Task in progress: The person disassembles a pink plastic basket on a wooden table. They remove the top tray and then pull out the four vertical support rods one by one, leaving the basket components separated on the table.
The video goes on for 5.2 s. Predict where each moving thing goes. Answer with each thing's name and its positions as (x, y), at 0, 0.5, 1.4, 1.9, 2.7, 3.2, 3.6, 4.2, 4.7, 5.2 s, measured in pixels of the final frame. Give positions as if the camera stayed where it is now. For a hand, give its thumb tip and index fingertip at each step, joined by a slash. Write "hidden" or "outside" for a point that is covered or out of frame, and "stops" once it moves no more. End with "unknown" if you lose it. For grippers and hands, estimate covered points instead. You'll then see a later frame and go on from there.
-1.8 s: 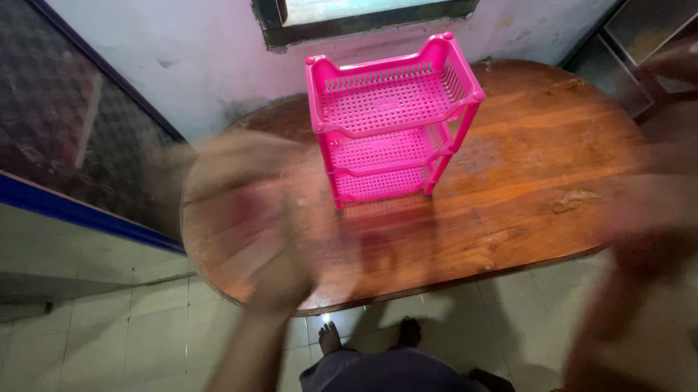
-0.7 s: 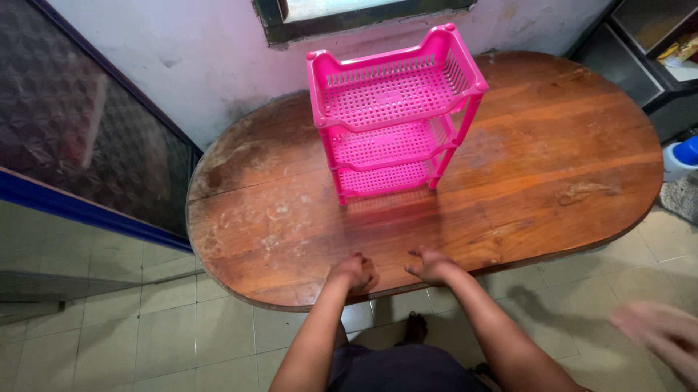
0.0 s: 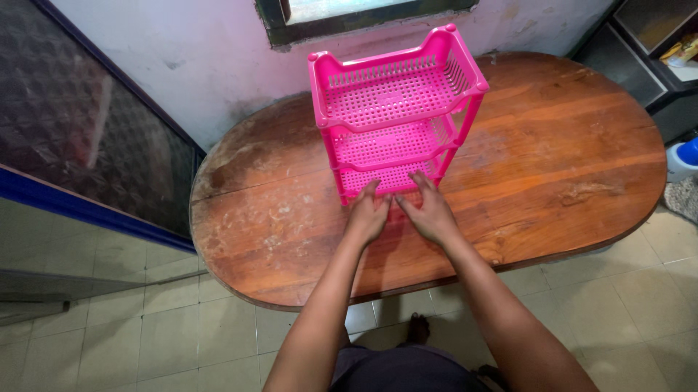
left hand: (388, 197)/(376, 181) (381, 171)/(368, 154) (383, 161)/(370, 147) (383, 158)/(370, 143) (378, 154)/(365, 140) (375, 148)/(364, 137) (376, 147)/(364, 136) (374, 147)/(363, 135) (355, 144)/(348, 143) (334, 135)/(320, 134)
right hand: (399, 199)/(412, 173) (395, 174)/(411, 148) (395, 160)/(411, 139) (395, 156)/(409, 135) (393, 154)/(407, 134) (396, 150)/(410, 132) (397, 150)/(411, 131) (399, 151)/(413, 132) (391, 147)/(401, 132) (365, 139)/(374, 123)

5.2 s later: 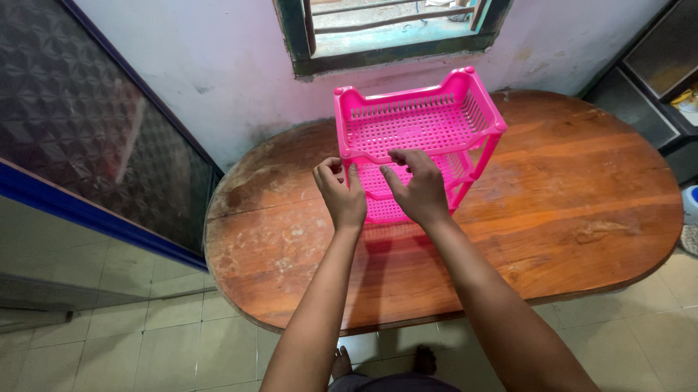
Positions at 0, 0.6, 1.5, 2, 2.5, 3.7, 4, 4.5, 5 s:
pink plastic tiered basket: (413, 151) (413, 151) (411, 157) (414, 174) stops
left hand: (354, 163)/(340, 161) (355, 165)/(342, 160) (348, 180)/(343, 168) (347, 198)/(344, 188) (346, 205)/(343, 195) (346, 205)/(341, 194) (348, 202)/(338, 189) (347, 197)/(340, 185) (344, 195)/(340, 182)
right hand: (384, 169)/(393, 154) (387, 165)/(395, 150) (481, 163)/(488, 155) (486, 185)/(492, 176) (488, 199)/(492, 184) (487, 204)/(492, 191) (566, 182)/(558, 183) (620, 151)/(603, 159) (491, 187)/(493, 187)

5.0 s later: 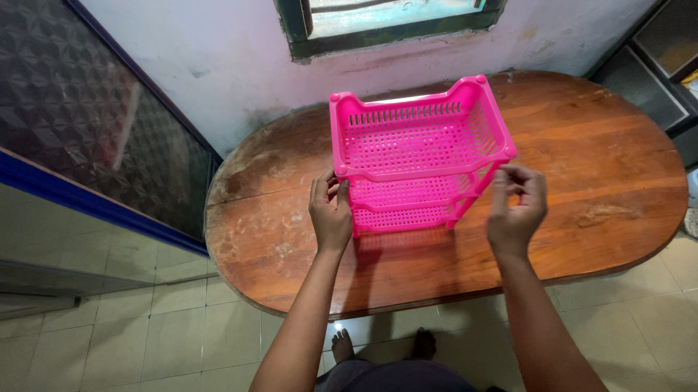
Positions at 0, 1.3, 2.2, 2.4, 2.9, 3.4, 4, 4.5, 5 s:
left hand: (347, 179)/(342, 167) (343, 182)/(340, 169) (344, 183)/(341, 172) (332, 174)/(337, 162) (336, 115)/(335, 99) (337, 114)/(336, 97) (333, 112)/(338, 96) stops
right hand: (498, 171)/(500, 171) (340, 180)/(338, 166) (339, 176)/(338, 161) (340, 177)/(338, 162) (336, 180)/(337, 158) (336, 131)/(346, 111) (326, 111)/(339, 90) (328, 109)/(337, 96) (331, 112)/(338, 101)

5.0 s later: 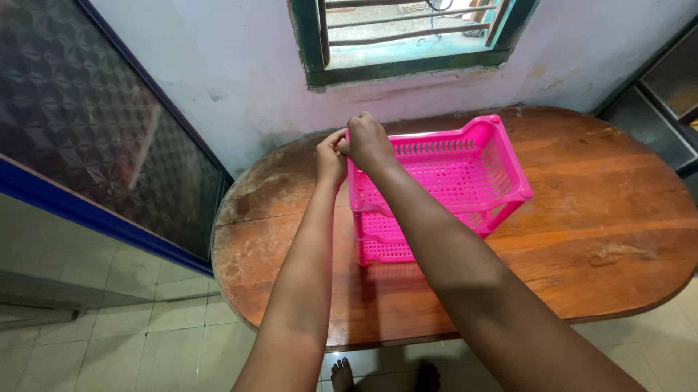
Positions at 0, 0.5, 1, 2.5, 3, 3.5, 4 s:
left hand: (346, 140)/(352, 130) (345, 143)/(351, 134) (347, 144)/(351, 135) (362, 187)/(360, 175) (504, 235)/(487, 214) (509, 221)/(499, 211) (506, 219)/(501, 214)
right hand: (345, 143)/(353, 133) (342, 137)/(353, 124) (345, 136)/(352, 118) (486, 128)/(493, 112) stops

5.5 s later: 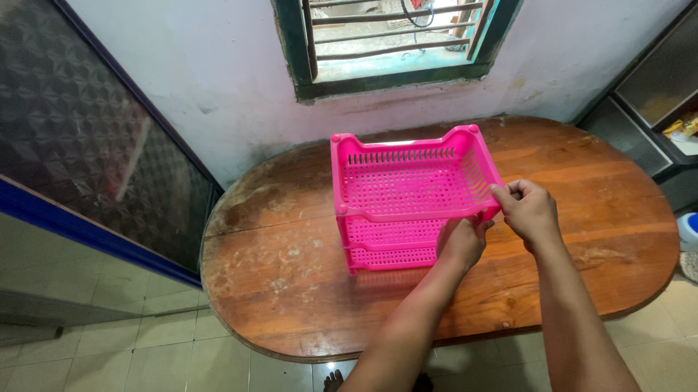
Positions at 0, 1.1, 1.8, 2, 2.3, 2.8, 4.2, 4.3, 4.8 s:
left hand: (488, 222)/(485, 217) (488, 222)/(482, 216) (487, 224)/(484, 220) (489, 224)/(483, 220) (488, 224)/(483, 220) (485, 224)/(483, 220) (419, 212)/(415, 200) stops
right hand: (492, 188)/(499, 199) (494, 182)/(498, 193) (493, 175)/(499, 188) (491, 163)/(499, 173) (478, 140)/(490, 142) (469, 129)/(478, 131) (471, 121)/(472, 126) (470, 121)/(471, 126) (449, 126)/(466, 108)

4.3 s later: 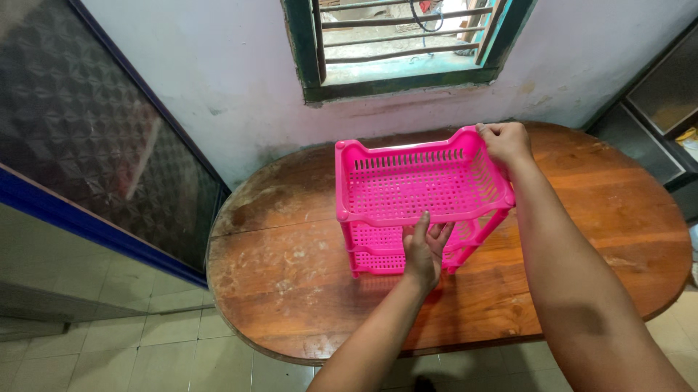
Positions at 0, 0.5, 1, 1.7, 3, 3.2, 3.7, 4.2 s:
left hand: (426, 215)/(421, 203) (428, 216)/(426, 206) (423, 226)/(438, 215) (426, 222)/(429, 215) (444, 226)/(445, 231) (446, 226)/(447, 231) (446, 225)/(450, 229) (447, 223)/(453, 226)
right hand: (479, 126)/(480, 131) (458, 130)/(475, 113) (352, 234)/(340, 223) (352, 230)/(347, 227) (340, 159)/(341, 152) stops

